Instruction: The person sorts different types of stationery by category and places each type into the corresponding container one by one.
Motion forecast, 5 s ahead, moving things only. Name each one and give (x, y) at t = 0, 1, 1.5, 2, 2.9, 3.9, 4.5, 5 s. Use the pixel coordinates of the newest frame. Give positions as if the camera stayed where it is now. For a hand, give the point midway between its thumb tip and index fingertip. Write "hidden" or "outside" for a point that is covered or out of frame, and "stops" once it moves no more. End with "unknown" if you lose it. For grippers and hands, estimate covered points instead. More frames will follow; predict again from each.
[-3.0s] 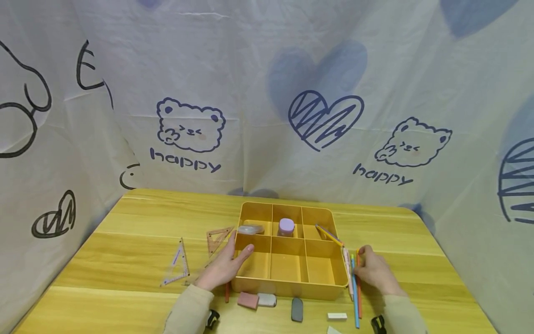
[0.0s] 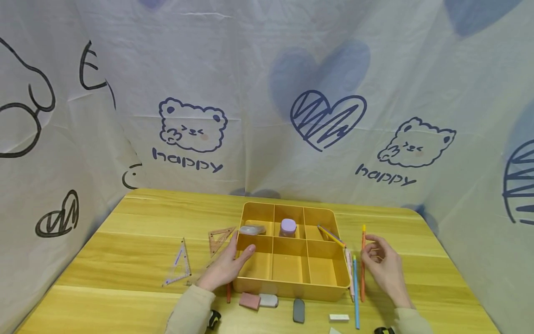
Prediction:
orange pencil with yellow cap: (363, 263) (370, 247) (371, 246) (374, 238) (372, 234) (352, 235) (337, 238) (335, 243)
right hand: (357, 240) (358, 235) (357, 234) (363, 231) (368, 231) (350, 235) (333, 238) (326, 239)

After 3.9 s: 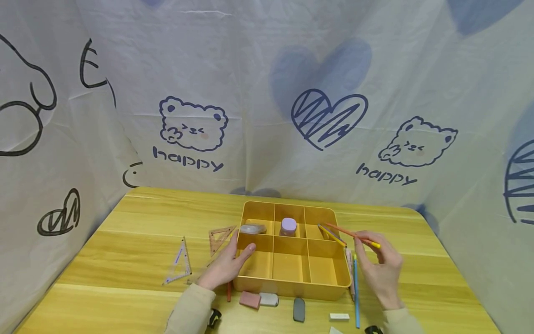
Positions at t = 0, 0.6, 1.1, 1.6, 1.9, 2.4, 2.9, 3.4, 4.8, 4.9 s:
orange pencil with yellow cap: (353, 235) (337, 237) (335, 243) (331, 240) (329, 238) stops
right hand: (351, 234) (334, 237) (327, 239) (324, 238) (322, 237) (325, 237) (340, 235) (347, 239) (346, 256) (345, 257)

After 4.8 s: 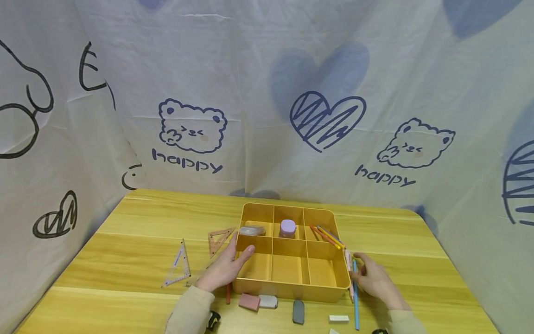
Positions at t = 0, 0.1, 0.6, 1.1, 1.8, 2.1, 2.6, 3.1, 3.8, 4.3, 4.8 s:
blue pencil with yellow-green cap: (355, 293) (355, 293) (355, 293) (355, 294) (355, 294) (355, 294) (357, 292) (357, 291) (354, 284) (353, 280) (352, 272)
right hand: (345, 258) (345, 258) (343, 259) (344, 260) (344, 261) (345, 260) (347, 260) (347, 261) (349, 257) (348, 251) (352, 243)

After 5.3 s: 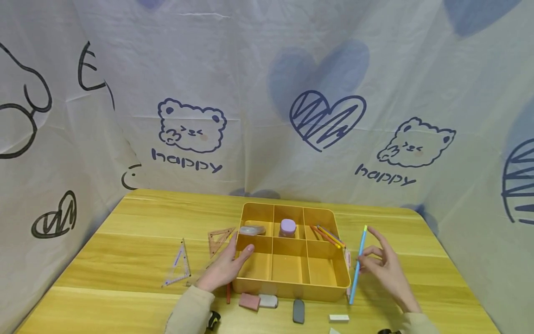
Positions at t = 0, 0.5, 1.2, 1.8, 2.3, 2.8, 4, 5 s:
blue pencil with yellow-green cap: (358, 265) (365, 255) (371, 243) (373, 237) (373, 237) (369, 237) (357, 241) (348, 238)
right hand: (355, 237) (358, 236) (363, 234) (365, 233) (366, 235) (361, 235) (353, 237) (345, 239)

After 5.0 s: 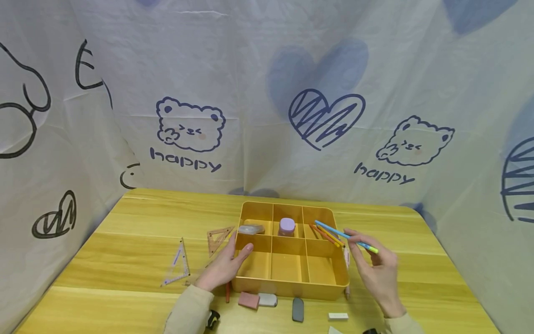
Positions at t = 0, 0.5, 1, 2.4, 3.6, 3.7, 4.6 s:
blue pencil with yellow-green cap: (346, 237) (338, 237) (329, 241) (322, 234) stops
red-orange pencil with yellow cap: (228, 291) (228, 291) (228, 291) (228, 291) (235, 274) (236, 274) (228, 249)
left hand: (243, 233) (244, 233) (243, 233) (221, 234) (228, 261) (228, 261) (210, 234)
right hand: (344, 238) (334, 238) (325, 240) (353, 241) (343, 250) stops

